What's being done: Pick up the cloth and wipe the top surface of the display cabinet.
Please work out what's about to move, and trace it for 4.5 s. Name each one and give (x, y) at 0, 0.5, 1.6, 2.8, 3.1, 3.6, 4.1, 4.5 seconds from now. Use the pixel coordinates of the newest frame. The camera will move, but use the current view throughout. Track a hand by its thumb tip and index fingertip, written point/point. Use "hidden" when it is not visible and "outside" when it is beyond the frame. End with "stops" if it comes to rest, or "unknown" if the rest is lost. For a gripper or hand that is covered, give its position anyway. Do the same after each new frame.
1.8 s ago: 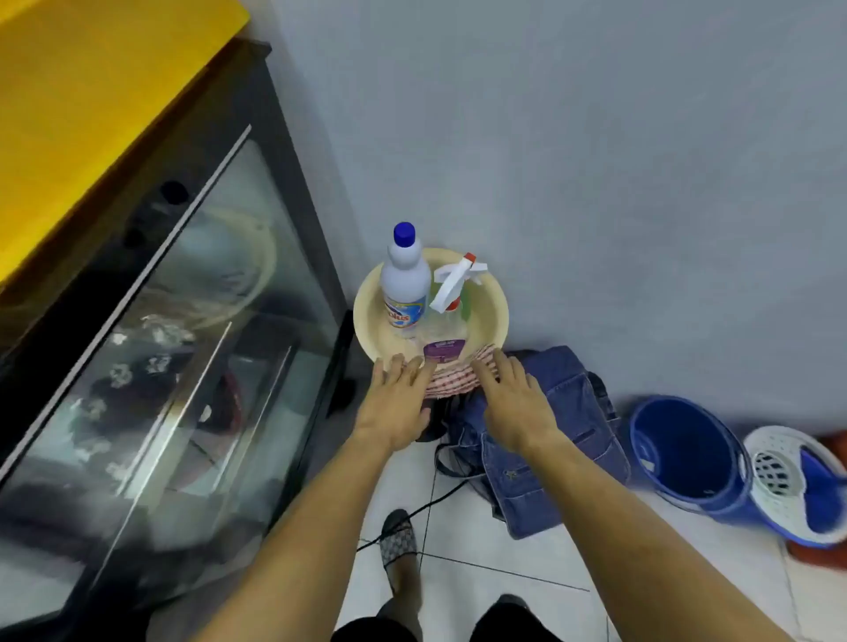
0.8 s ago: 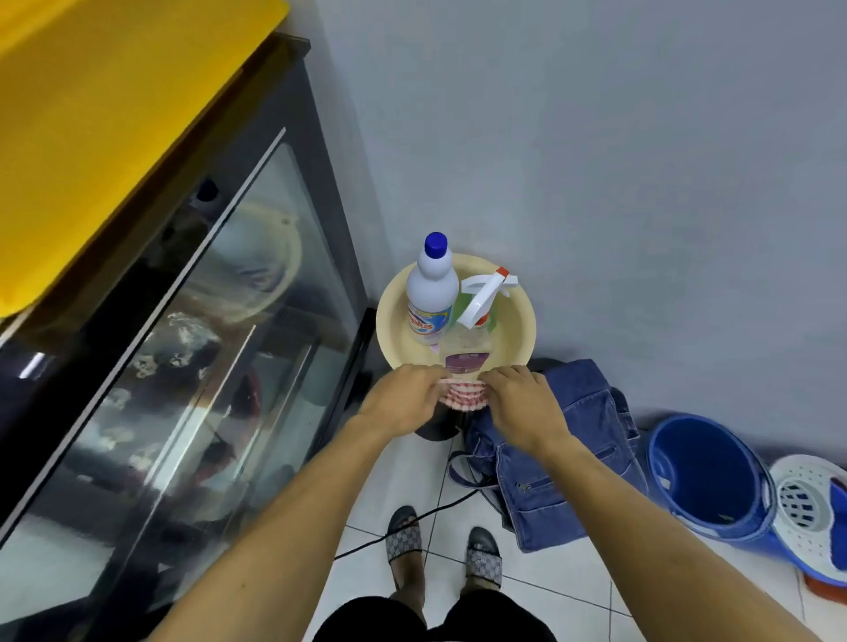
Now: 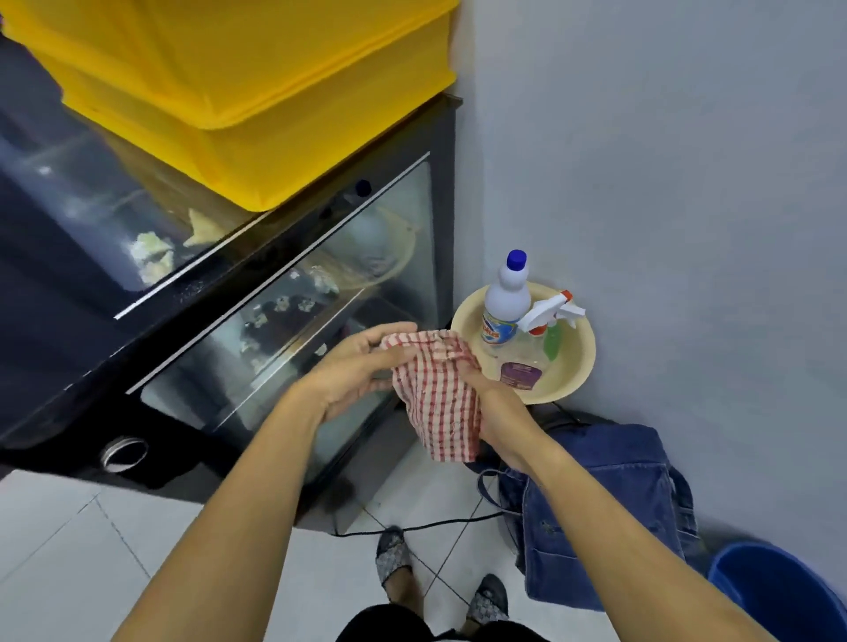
red and white checkered cloth: (438, 392) (253, 373) (48, 347) (38, 342) (115, 292) (96, 292) (117, 275) (163, 281)
left hand: (417, 356)/(421, 331) (181, 264)/(169, 226) (74, 204)/(102, 173) (126, 213)/(164, 177) (103, 202)/(151, 181) (102, 201)/(152, 181) (99, 190)/(149, 177) (107, 192)/(147, 159)
right hand: (453, 358)/(443, 363) (307, 304)/(288, 296) (49, 249)/(139, 198) (24, 290)/(90, 248) (87, 244)/(150, 214) (62, 246)/(124, 212) (87, 227)/(147, 198) (141, 234)/(205, 208)

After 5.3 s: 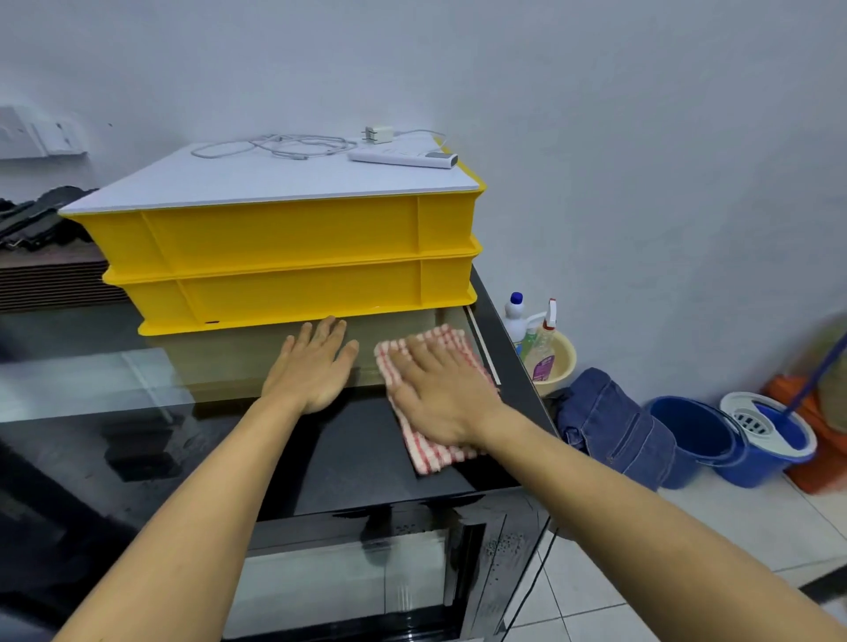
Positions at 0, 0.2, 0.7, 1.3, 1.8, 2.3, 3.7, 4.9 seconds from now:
red and white checkered cloth: (437, 398) (486, 384) (469, 352) (450, 365) (440, 381) (396, 445) (413, 426) (485, 351)
left hand: (351, 343)/(340, 318) (355, 342)/(341, 318) (354, 342)/(342, 317) (345, 342)/(345, 319) (345, 342)/(347, 319) (336, 342)/(345, 322) (335, 337)/(338, 321) (322, 337)/(316, 317)
right hand: (395, 379)/(396, 342) (447, 364)/(445, 331) (439, 333)/(443, 306) (408, 348)/(416, 316) (396, 363)/(402, 330) (349, 434)/(340, 386) (376, 402)/(366, 363) (456, 325)/(464, 301)

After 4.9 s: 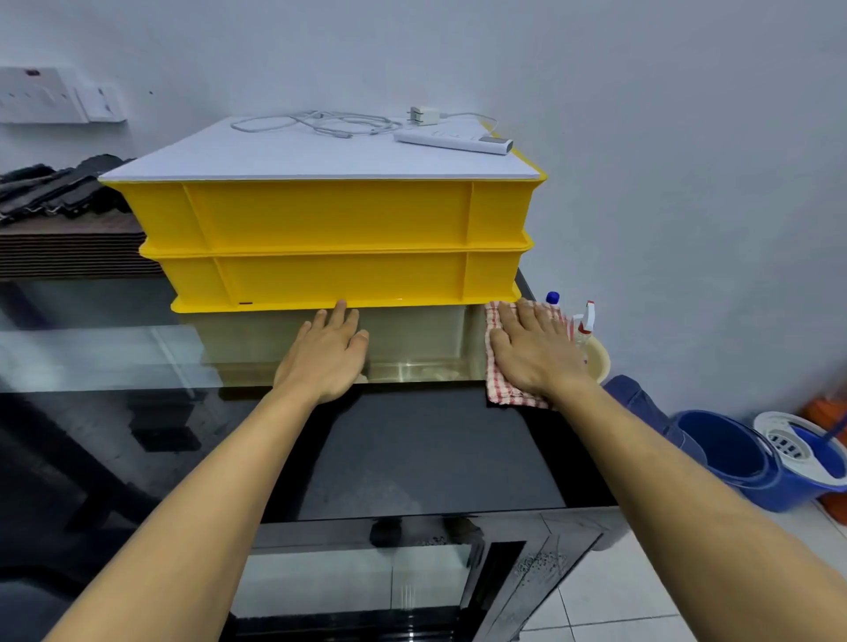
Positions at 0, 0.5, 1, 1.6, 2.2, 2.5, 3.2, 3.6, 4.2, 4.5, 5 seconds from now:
red and white checkered cloth: (529, 353) (533, 382) (523, 409) (508, 406) (508, 372) (407, 404) (494, 361) (390, 383) (417, 359) (498, 353) (513, 389)
left hand: (359, 327)/(352, 305) (336, 337)/(350, 314) (324, 336)/(331, 312) (325, 334)/(320, 305) (303, 337)/(319, 315) (304, 337)/(317, 313) (301, 338)/(315, 313) stops
right hand: (502, 325)/(509, 299) (497, 351)/(502, 319) (481, 379)/(483, 338) (466, 376)/(464, 338) (471, 342)/(485, 312) (370, 379)/(373, 341) (460, 332)/(474, 309) (355, 362)/(361, 329) (380, 336)/(388, 306) (465, 328)/(484, 303) (474, 358)/(486, 325)

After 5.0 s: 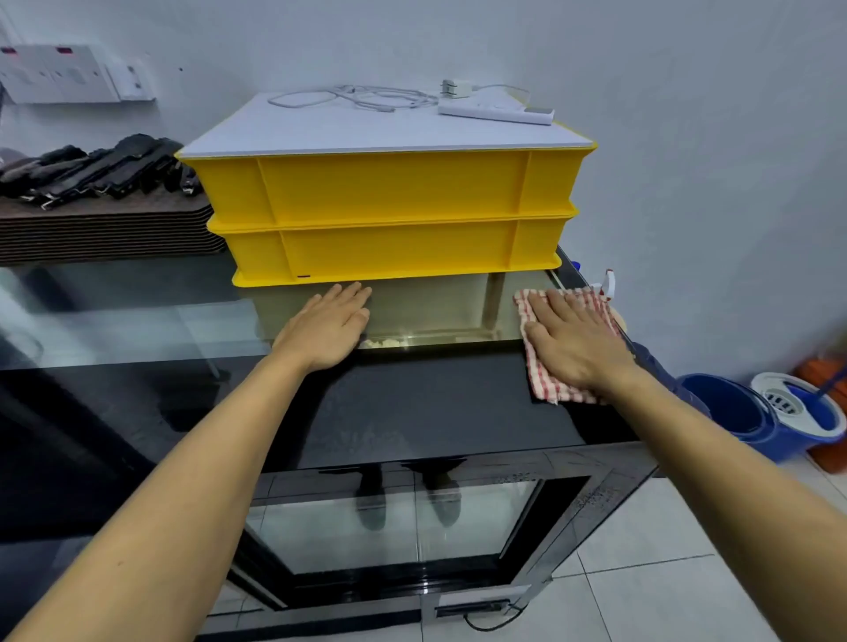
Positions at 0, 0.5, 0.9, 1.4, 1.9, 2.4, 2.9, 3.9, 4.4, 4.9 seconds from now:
red and white checkered cloth: (569, 344) (562, 376) (487, 401) (473, 392) (441, 357) (436, 328) (460, 324) (478, 334) (468, 334) (446, 330)
left hand: (362, 306)/(366, 284) (361, 307)/(365, 284) (361, 307)/(365, 284) (361, 307)/(366, 283) (359, 308)/(365, 286) (337, 305)/(349, 287) (333, 307)/(345, 287) (331, 308)/(338, 285) stops
right hand: (533, 317)/(538, 288) (521, 346)/(520, 312) (445, 376)/(437, 331) (439, 371)/(431, 329) (407, 338)/(408, 303) (399, 307)/(414, 278) (421, 300)/(437, 274) (441, 308)/(450, 279) (432, 309)/(441, 281) (406, 307)/(420, 279)

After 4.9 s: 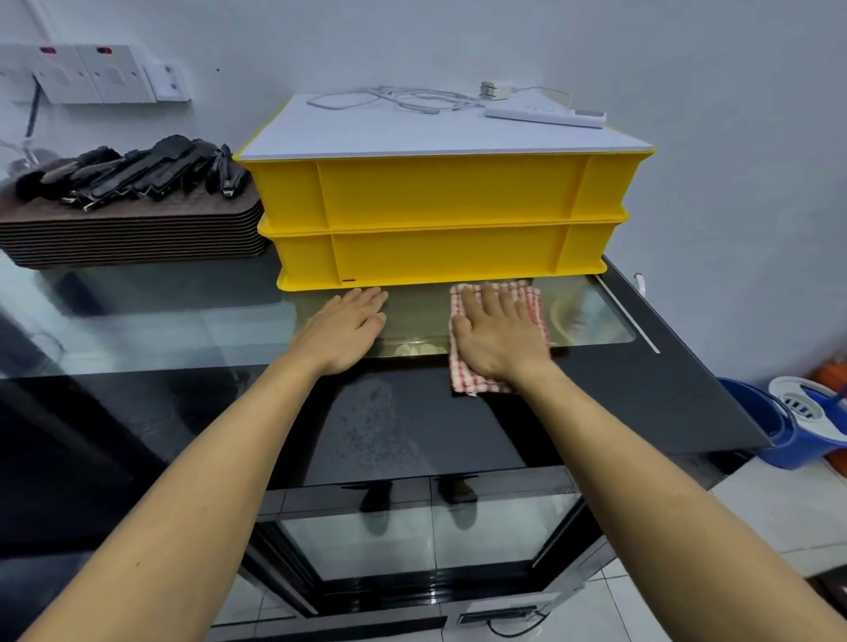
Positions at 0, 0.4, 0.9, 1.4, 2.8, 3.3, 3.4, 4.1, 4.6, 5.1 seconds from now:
red and white checkered cloth: (498, 336) (561, 344) (548, 362) (515, 388) (463, 339) (516, 333) (445, 345) (395, 373) (435, 339) (485, 343)
left hand: (379, 311)/(384, 289) (374, 312)/(378, 292) (355, 325)/(356, 294) (352, 318)/(353, 293) (333, 305)/(338, 290) (331, 308)/(338, 291) (330, 307)/(337, 291) (332, 317)/(338, 294) (317, 317)/(333, 297) (306, 319)/(322, 296)
right hand: (459, 313)/(469, 284) (520, 320)/(522, 289) (508, 334)/(508, 304) (471, 363)/(470, 324) (424, 313)/(441, 285) (478, 306)/(493, 279) (406, 318)/(421, 290) (351, 349)/(360, 313) (395, 314)/(414, 284) (444, 316)/(461, 287)

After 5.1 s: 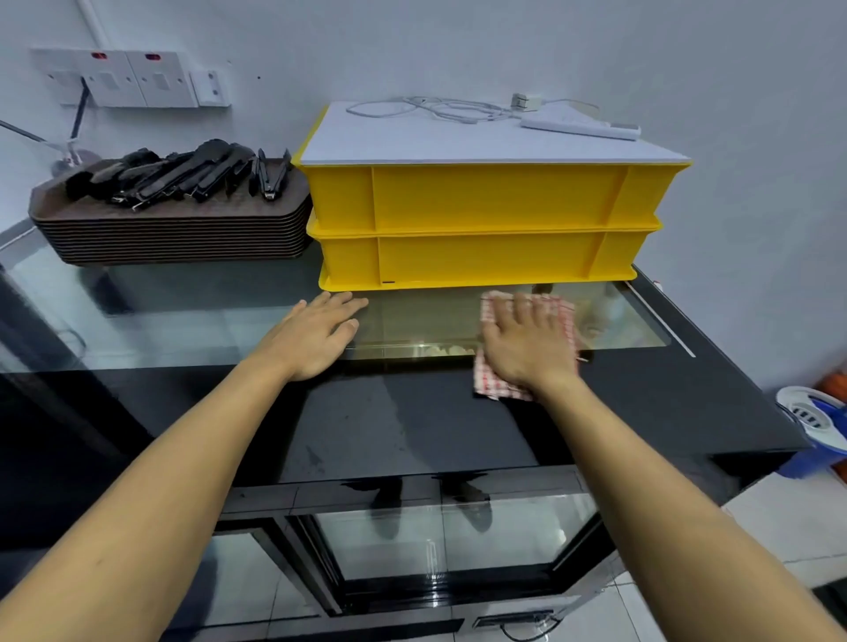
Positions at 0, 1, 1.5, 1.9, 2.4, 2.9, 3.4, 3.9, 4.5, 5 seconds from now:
red and white checkered cloth: (525, 345) (528, 368) (518, 382) (404, 389) (441, 342) (465, 336) (480, 339) (478, 344) (439, 346) (444, 339)
left hand: (352, 319)/(365, 297) (339, 316)/(345, 294) (338, 316)/(345, 294) (340, 315)/(347, 292) (332, 314)/(328, 284) (321, 312)/(328, 284) (312, 305)/(327, 283) (314, 310)/(330, 292) stops
right hand: (487, 318)/(500, 291) (485, 343)/(488, 310) (480, 358)/(472, 321) (362, 371)/(361, 330) (400, 320)/(413, 290) (423, 315)/(436, 286) (440, 316)/(451, 288) (435, 320)/(445, 291) (395, 325)/(404, 294) (402, 313)/(417, 287)

